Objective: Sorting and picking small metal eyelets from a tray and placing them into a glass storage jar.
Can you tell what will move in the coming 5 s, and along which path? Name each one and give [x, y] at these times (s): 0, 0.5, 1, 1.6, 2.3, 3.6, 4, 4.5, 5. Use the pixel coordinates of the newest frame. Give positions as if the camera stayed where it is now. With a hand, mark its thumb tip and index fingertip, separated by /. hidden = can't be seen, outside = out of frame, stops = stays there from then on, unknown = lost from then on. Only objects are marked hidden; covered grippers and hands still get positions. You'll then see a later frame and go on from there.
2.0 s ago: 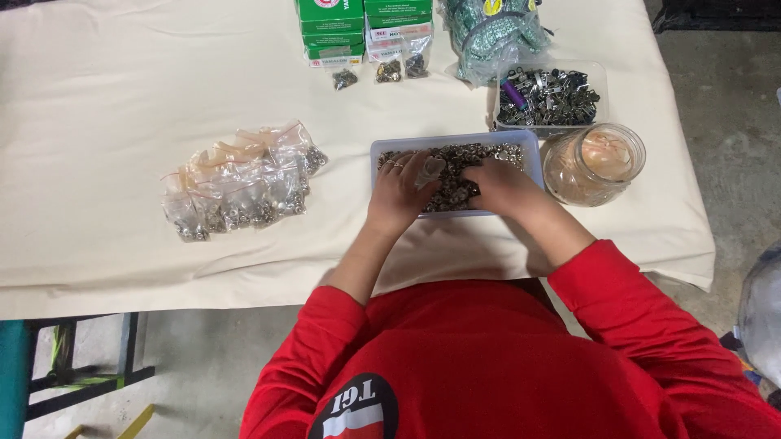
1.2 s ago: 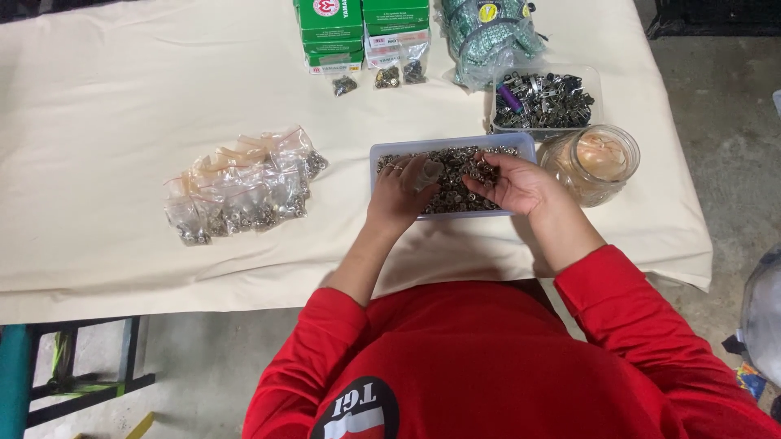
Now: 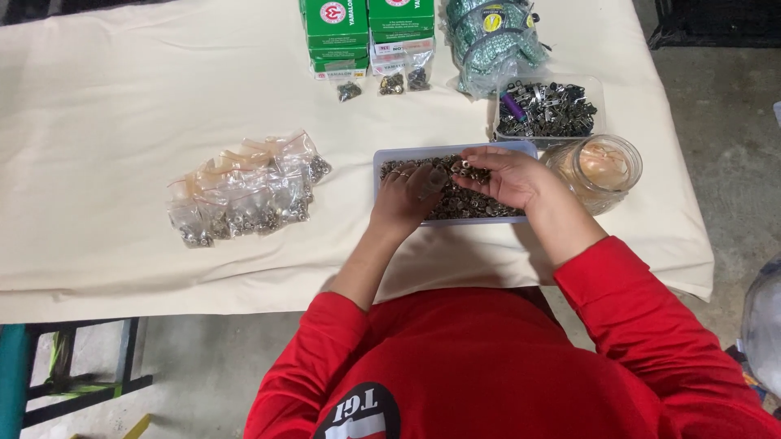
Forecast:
handful of metal eyelets: [472, 172] [462, 178] [470, 177] [470, 176] [464, 179] [450, 172] [462, 169] [452, 169] [453, 176]
right hand: [471, 159]/[466, 153] [449, 170]/[445, 162] [459, 170]/[453, 159] [464, 164]/[457, 155] [451, 170]/[444, 164] [449, 173]/[440, 162] [457, 166]/[448, 155] [450, 175]/[440, 163] [449, 174]/[440, 163]

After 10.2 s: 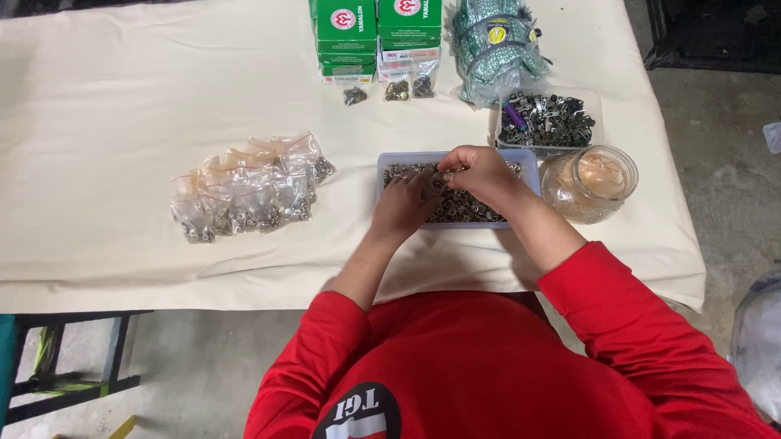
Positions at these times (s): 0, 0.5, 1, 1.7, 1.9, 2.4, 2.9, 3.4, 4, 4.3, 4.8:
small clear zip bag: [432, 184] [432, 184] [431, 186] [432, 186] [431, 188] [428, 188] [429, 188] [430, 187] [441, 188] [444, 193] [437, 204]
left hand: [442, 197]/[432, 169] [440, 193]/[432, 168] [441, 196]/[432, 168] [441, 195]/[433, 171] [442, 193]/[433, 176] [440, 194]/[433, 172] [440, 199]/[432, 171] [441, 194]/[440, 171] [437, 189]/[448, 170] [459, 211]/[456, 201] [449, 218]/[452, 211]
right hand: [452, 177]/[440, 167] [459, 176]/[444, 163] [452, 177]/[443, 166] [462, 184]/[445, 169] [449, 180]/[433, 172] [449, 179]/[436, 169] [449, 175]/[429, 169] [446, 177]/[441, 175] [452, 181]/[449, 179] [441, 177]/[442, 128] [449, 202]/[450, 197]

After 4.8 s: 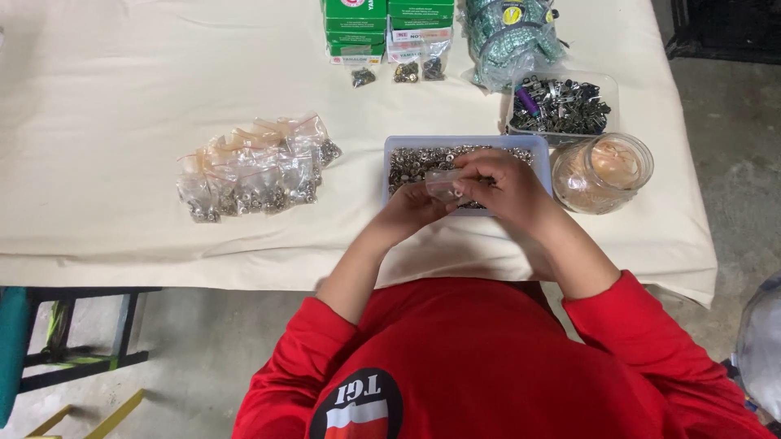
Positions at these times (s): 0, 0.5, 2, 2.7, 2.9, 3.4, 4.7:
small clear zip bag: [445, 188] [397, 201] [307, 176] stops
small clear zip bag: hidden hidden hidden [617, 176] [633, 165] [462, 219] [453, 264]
left hand: [457, 204]/[460, 197] [415, 219]/[416, 216] [372, 214]/[364, 186] [399, 235]/[397, 203] [417, 238]/[416, 207] [432, 190]/[478, 200] [467, 257]/[479, 248]
right hand: [458, 187]/[459, 182] [470, 217]/[464, 198] [618, 189]/[617, 188] [616, 187]/[618, 192] [658, 155]/[660, 156] [473, 260]/[463, 245] [462, 265]/[468, 279]

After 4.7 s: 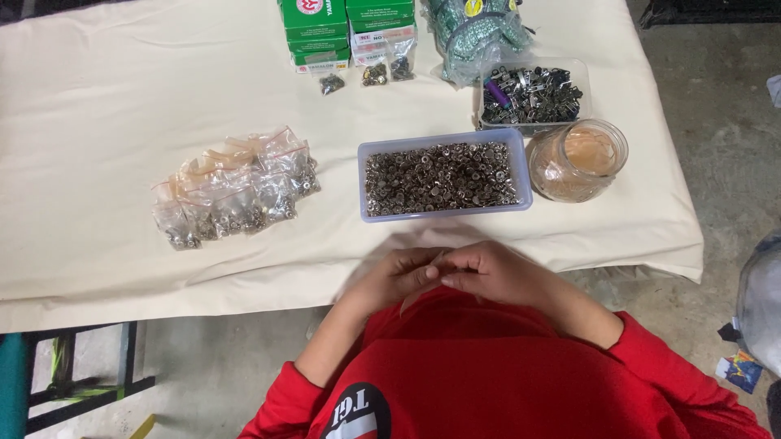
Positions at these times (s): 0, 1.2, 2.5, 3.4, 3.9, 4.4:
small clear zip bag: [427, 273] [352, 183] [402, 171] [409, 172] stops
handful of metal eyelets: hidden hidden [466, 167] [449, 154] [454, 151] [438, 156]
left hand: [440, 265]/[454, 253] [364, 200]/[354, 160] [424, 178]/[407, 145] [429, 180]/[418, 148] stops
right hand: [435, 274]/[443, 288] [380, 212]/[379, 207] [471, 157]/[463, 148] [442, 152]/[437, 140] [447, 141]/[441, 133] [432, 165]/[423, 153]

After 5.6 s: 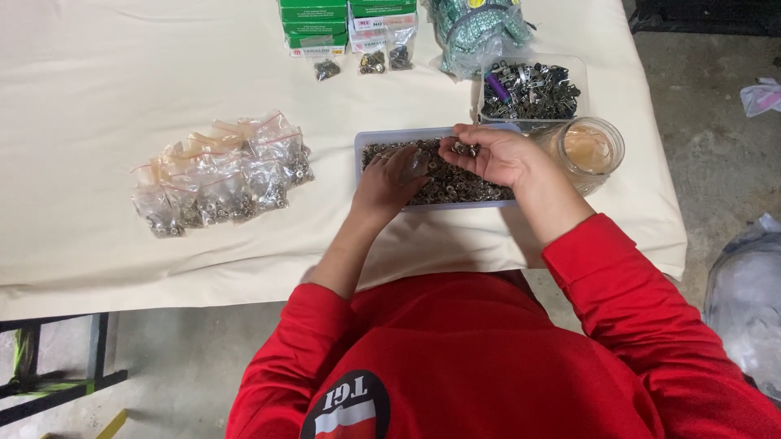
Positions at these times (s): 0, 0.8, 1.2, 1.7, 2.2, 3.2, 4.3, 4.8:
handful of metal eyelets: [464, 149] [454, 152] [441, 149] [460, 153] [434, 153] [459, 151] [435, 152] [445, 148]
right hand: [460, 139]/[453, 128] [450, 146]/[441, 136] [441, 157]/[425, 145] [457, 146]/[446, 137] [434, 157]/[421, 144] [458, 152]/[445, 137] [435, 158]/[418, 147] [444, 155]/[430, 140]

